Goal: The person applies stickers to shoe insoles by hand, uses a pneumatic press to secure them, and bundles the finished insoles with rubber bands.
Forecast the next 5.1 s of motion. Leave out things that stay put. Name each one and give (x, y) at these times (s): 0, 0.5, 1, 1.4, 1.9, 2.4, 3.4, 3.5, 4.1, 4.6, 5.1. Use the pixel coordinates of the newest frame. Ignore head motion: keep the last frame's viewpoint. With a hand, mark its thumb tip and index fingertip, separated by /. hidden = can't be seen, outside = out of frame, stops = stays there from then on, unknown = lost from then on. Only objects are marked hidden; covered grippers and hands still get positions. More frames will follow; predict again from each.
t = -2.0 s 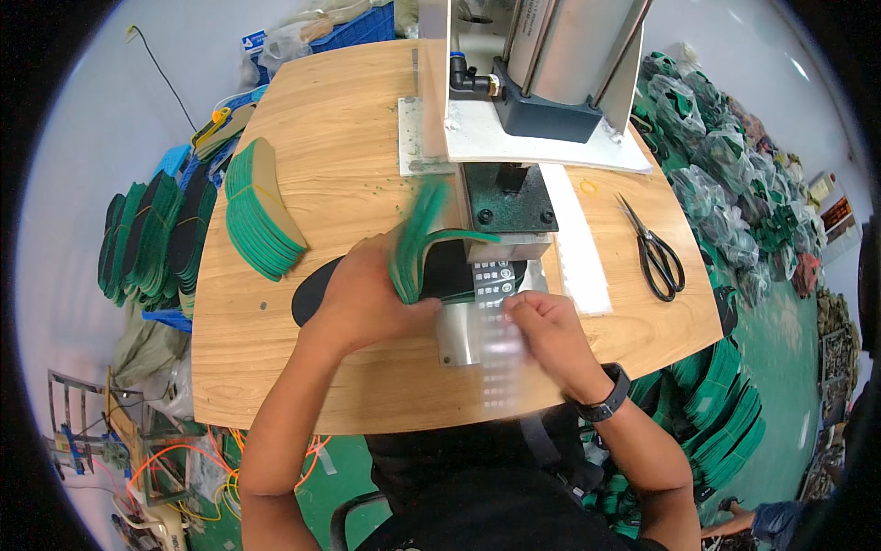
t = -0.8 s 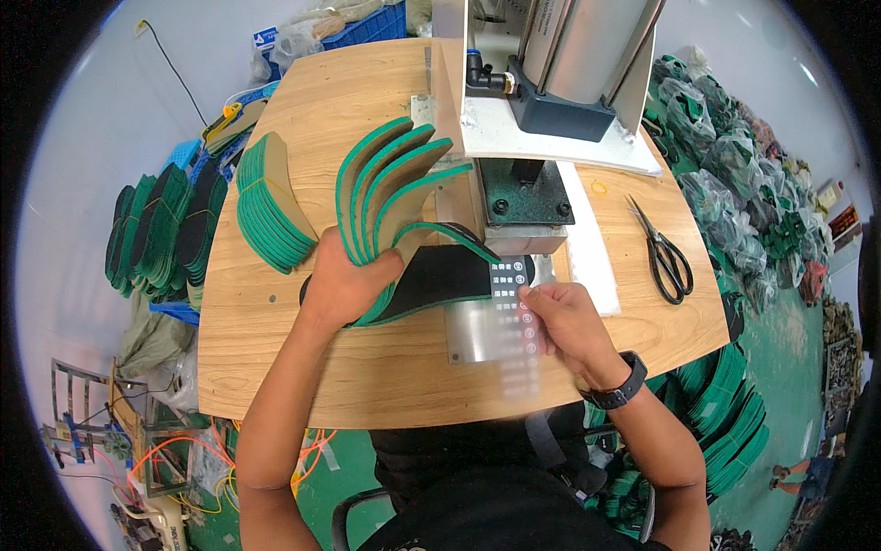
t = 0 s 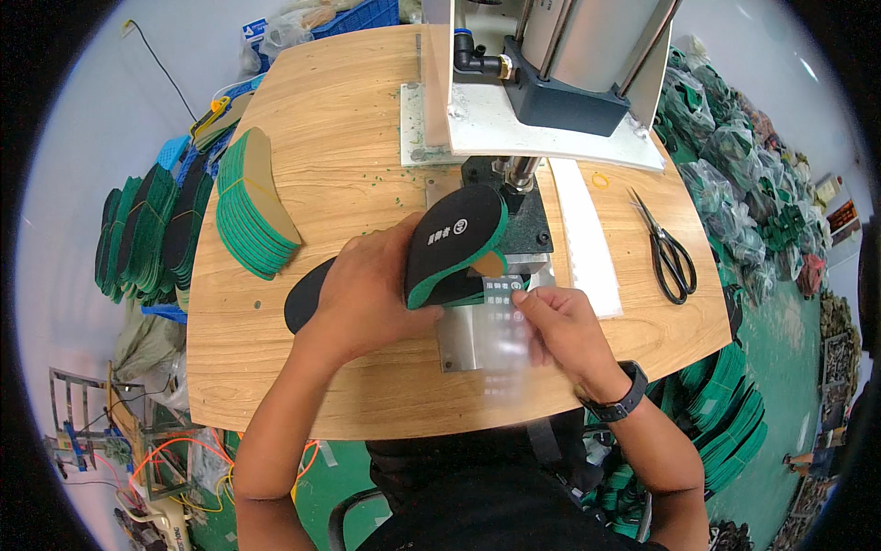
stack of black and green insoles: (410, 275) (396, 271) (394, 265) (406, 271) (409, 275) (384, 263) (417, 276) (418, 277) (374, 264) (375, 263) (403, 277)
clear sticker sheet with white logos: (505, 331) (511, 319) (509, 322) (504, 330) (541, 315) (509, 317) (502, 329) (501, 330) (512, 311) (508, 311) (507, 319)
left hand: (433, 312)/(418, 218) (394, 273)/(398, 220) (388, 267)/(383, 231) (419, 294)/(405, 215) (422, 297)/(414, 217) (379, 272)/(379, 240) (425, 313)/(415, 223) (424, 314)/(414, 221) (373, 273)/(365, 222) (371, 276)/(361, 224) (418, 310)/(397, 218)
right hand: (519, 293)/(520, 326) (534, 285)/(531, 312) (520, 292)/(524, 323) (522, 292)/(525, 328) (564, 289)/(554, 313) (521, 295)/(528, 327) (518, 303)/(525, 334) stops

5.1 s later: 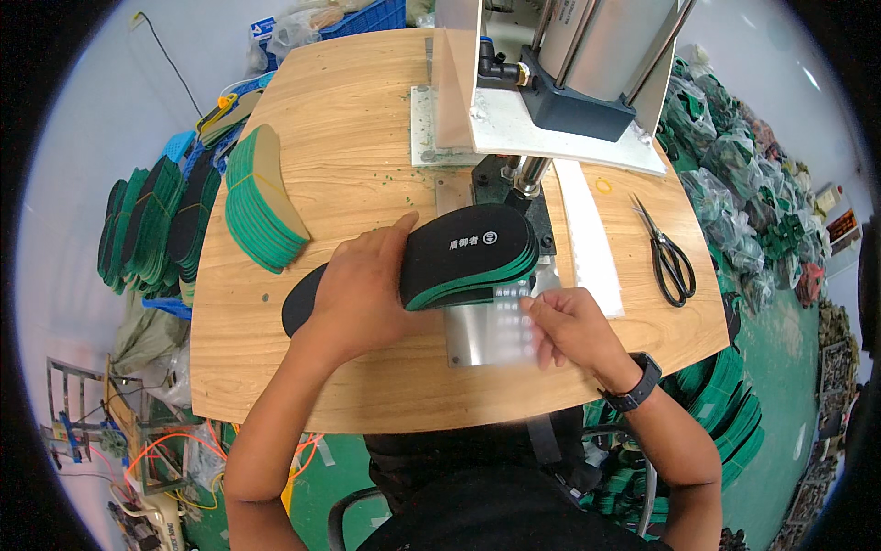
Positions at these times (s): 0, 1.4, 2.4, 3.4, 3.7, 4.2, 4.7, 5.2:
stack of black and green insoles: (413, 273) (382, 253) (382, 246) (394, 257) (400, 259) (385, 285) (438, 306) (416, 392)
clear sticker sheet with white logos: (512, 317) (512, 308) (511, 306) (515, 319) (515, 315) (593, 299) stops
left hand: (427, 305)/(409, 215) (377, 269)/(367, 232) (383, 269)/(380, 208) (397, 282)/(394, 223) (401, 286)/(397, 225) (372, 331)/(372, 240) (364, 388)/(348, 318) (289, 389)/(264, 291)
right hand: (526, 301)/(535, 333) (522, 299)/(532, 332) (527, 303)/(532, 331) (526, 309)/(529, 337) (528, 309)/(525, 329) (649, 269)/(654, 286) (384, 436)/(386, 400) (443, 429)/(440, 369)

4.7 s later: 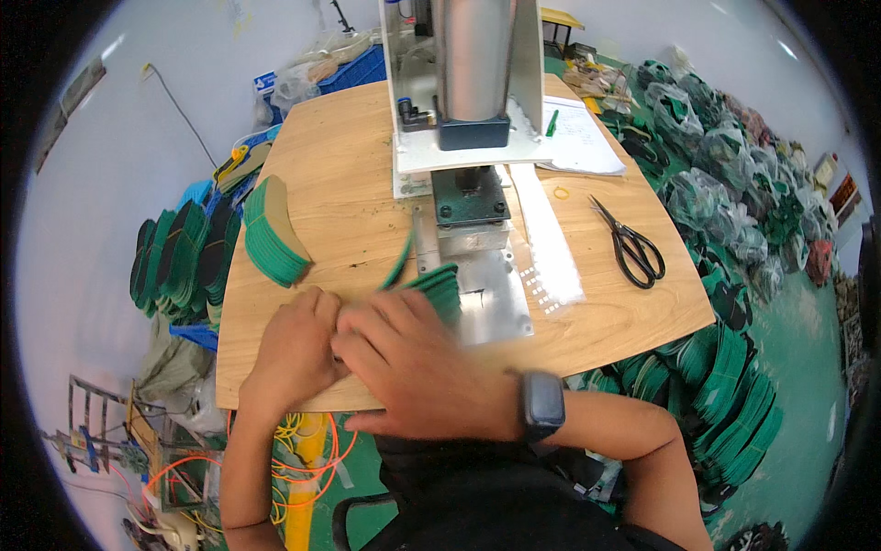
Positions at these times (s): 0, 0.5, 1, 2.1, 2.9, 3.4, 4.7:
stack of black and green insoles: (413, 300) (401, 368) (674, 237) (654, 240) stops
stack of black and green insoles: (274, 231) (274, 231) (276, 229) (374, 343) (400, 363) (427, 360) (427, 346)
yellow rubber band: (259, 219) (259, 219) hidden (378, 389) hidden hidden hidden
left hand: (356, 369)/(344, 311) (296, 360)/(281, 291) (270, 208)/(237, 206) (340, 372)/(366, 337) (368, 451)/(358, 364) (365, 385)/(343, 333) (381, 369)/(363, 304)
right hand: (363, 392)/(362, 356) (418, 398)/(412, 345) (673, 252)/(693, 234) (416, 375)/(411, 365) (461, 504)/(447, 497) (519, 307)/(457, 346) (487, 361)/(492, 297)

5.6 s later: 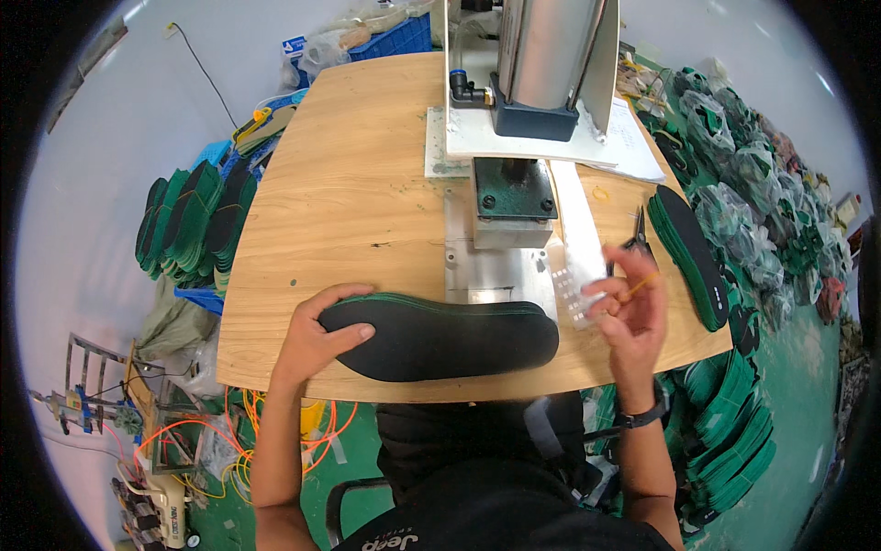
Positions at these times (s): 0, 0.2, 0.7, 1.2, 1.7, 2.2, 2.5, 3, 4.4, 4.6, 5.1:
stack of black and green insoles: (440, 337) (442, 336) (443, 334) (438, 331) (438, 327) (435, 329) (436, 331) (438, 330) (439, 262) stops
clear sticker sheet with white logos: (569, 287) (569, 287) (569, 287) (569, 287) (569, 287) (569, 287) (569, 287) (569, 287) (575, 280) (583, 307) (549, 360)
yellow rubber band: (639, 287) (652, 320) (594, 329) (586, 335) (581, 334) (580, 332) (590, 338) (584, 334) (618, 283) (626, 312) (637, 350)
left hand: (372, 333)/(370, 295) (369, 329)/(368, 288) (363, 372)/(356, 286) (358, 371)/(355, 292) (362, 368)/(343, 281) (361, 369)/(344, 287) (361, 373)/(346, 282) (359, 360)/(338, 267) (402, 319)/(407, 315) (522, 323)/(527, 347) (540, 357)/(540, 359)
right hand: (584, 331)/(627, 256) (585, 360)/(660, 246) (539, 371)/(553, 304) (533, 367)/(549, 308) (530, 369)/(551, 302) (530, 363)/(547, 299) (535, 367)/(556, 301) (534, 363)/(554, 302) (586, 296)/(586, 285) (590, 314)/(592, 310) (631, 272)/(650, 265)

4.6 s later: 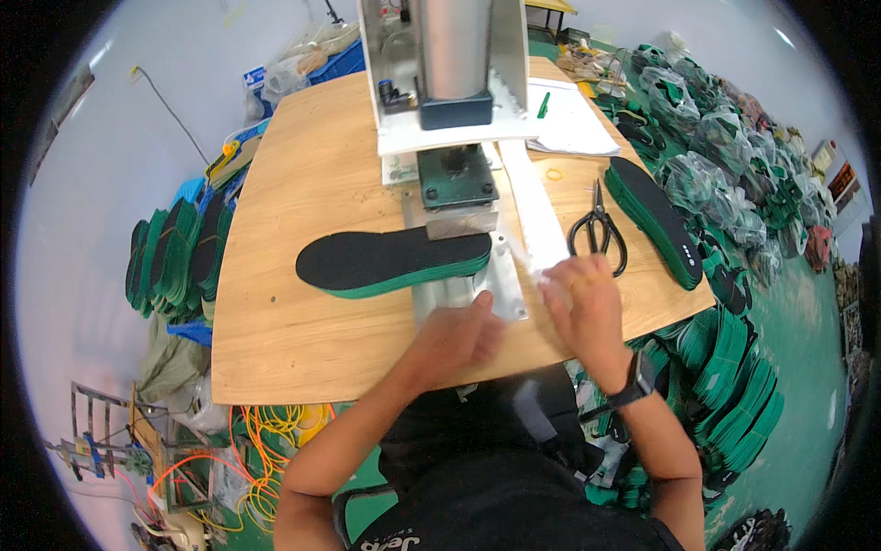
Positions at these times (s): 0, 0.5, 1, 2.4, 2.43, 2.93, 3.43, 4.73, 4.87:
clear sticker sheet with white logos: (540, 280) (512, 336) (491, 304) (557, 430) (560, 418) (468, 356) (472, 280) (479, 272) (480, 276)
black scissors: (597, 226) (601, 224) (593, 345) (611, 243) stops
yellow rubber band: (588, 280) (605, 315) (621, 351) hidden hidden hidden hidden hidden hidden
left hand: (486, 305)/(498, 329) (509, 335)/(511, 338) (481, 325)/(486, 331) (556, 424)/(563, 417) (554, 417)/(563, 411) (449, 337)/(472, 330) (428, 271)/(405, 211) (423, 279)/(416, 240) (413, 272)/(410, 242)
right hand: (552, 287)/(553, 282) (595, 244)/(614, 235) (589, 398)/(588, 323) (619, 251)/(629, 228) (621, 247)/(630, 224) (477, 364)/(479, 376) (483, 275)/(482, 297) (491, 264)/(488, 282) (497, 283)/(492, 301)

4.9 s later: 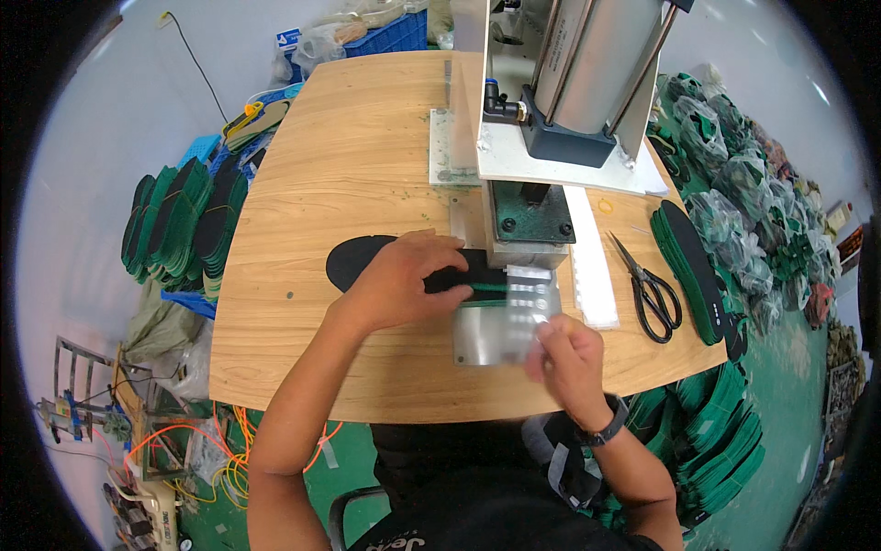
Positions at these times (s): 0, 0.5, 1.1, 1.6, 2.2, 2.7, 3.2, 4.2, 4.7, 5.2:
clear sticker sheet with white logos: (527, 311) (519, 303) (519, 303) (522, 301) (520, 294) (513, 296) (519, 294) (517, 287) (532, 303) (519, 286)
left hand: (457, 295)/(459, 263) (423, 266)/(419, 266) (442, 281)/(441, 257) (466, 298)/(466, 246) (424, 254)/(424, 254) (427, 258)/(431, 243) (465, 307)/(460, 231) (415, 253)/(413, 259) (459, 278)/(463, 233) (467, 300)/(455, 252)
right hand: (547, 323)/(538, 341) (536, 301)/(532, 323) (536, 297)/(532, 321) (549, 303)/(540, 321) (537, 299)/(534, 320) (531, 297)/(529, 319) (536, 298)/(528, 313) (535, 294)/(533, 313) (545, 288)/(541, 306) (528, 317)/(536, 291)

